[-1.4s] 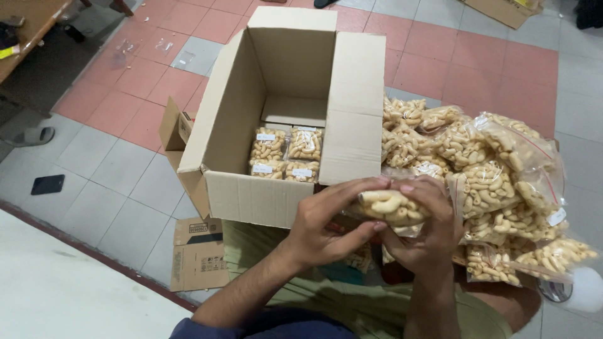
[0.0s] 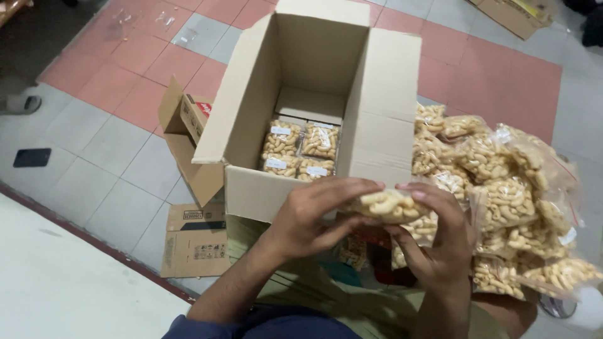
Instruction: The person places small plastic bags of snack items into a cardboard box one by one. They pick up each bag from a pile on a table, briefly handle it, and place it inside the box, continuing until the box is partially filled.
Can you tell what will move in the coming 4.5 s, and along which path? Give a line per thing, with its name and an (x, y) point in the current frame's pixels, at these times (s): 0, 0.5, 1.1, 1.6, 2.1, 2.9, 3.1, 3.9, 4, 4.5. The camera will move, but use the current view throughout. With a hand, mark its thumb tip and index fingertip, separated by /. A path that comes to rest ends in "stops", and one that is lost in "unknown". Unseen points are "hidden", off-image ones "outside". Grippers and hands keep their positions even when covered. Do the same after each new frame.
clear bag of macaroni snacks: (388, 204) (442, 148) (335, 105) (329, 108) (330, 103) stops
clear bag of macaroni snacks: (528, 157) (528, 157) (528, 157) (528, 157) (528, 157) (528, 157) (528, 157) (544, 157) (541, 172) (508, 190)
large open cardboard box: (303, 122) (298, 119) (291, 104) (288, 96) (304, 104) (327, 108) (333, 107) (338, 107) stops
left hand: (367, 220)/(372, 188) (316, 185)/(301, 168) (311, 171)/(289, 174) (310, 171)/(289, 173) (321, 185)/(303, 173) (325, 183)/(303, 178) stops
right hand: (387, 225)/(419, 194) (419, 159)/(439, 138) (338, 94)/(335, 88) (318, 97)/(307, 78) (348, 122)/(339, 88) (523, 196)/(529, 183) (530, 198)/(537, 181) (571, 198)/(599, 186) (580, 211)/outside (558, 214)/outside

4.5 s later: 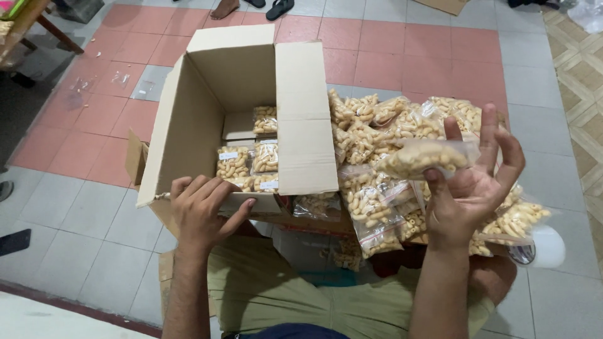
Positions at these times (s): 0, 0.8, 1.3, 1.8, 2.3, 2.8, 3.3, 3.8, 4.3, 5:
clear bag of macaroni snacks: (424, 158) (404, 171) (407, 160) (388, 183) (356, 207) (364, 194) (354, 183) (353, 192) (343, 199) (334, 215)
left hand: (252, 194)/(232, 196) (251, 194)/(230, 194) (253, 196)/(230, 195) (274, 216)/(265, 192) (332, 223)/(328, 202) (351, 223)/(339, 185) (334, 179)/(338, 177) (327, 180)/(335, 193) (315, 188)/(313, 199) (298, 193)/(298, 206)
right hand: (433, 171)/(497, 135) (426, 168)/(441, 161) (412, 172)/(427, 142) (403, 192)/(415, 180) (359, 222)/(360, 191) (358, 202)/(382, 173) (364, 200)/(383, 173) (348, 216)/(348, 191) (330, 227)/(344, 191) (324, 231)/(336, 202)

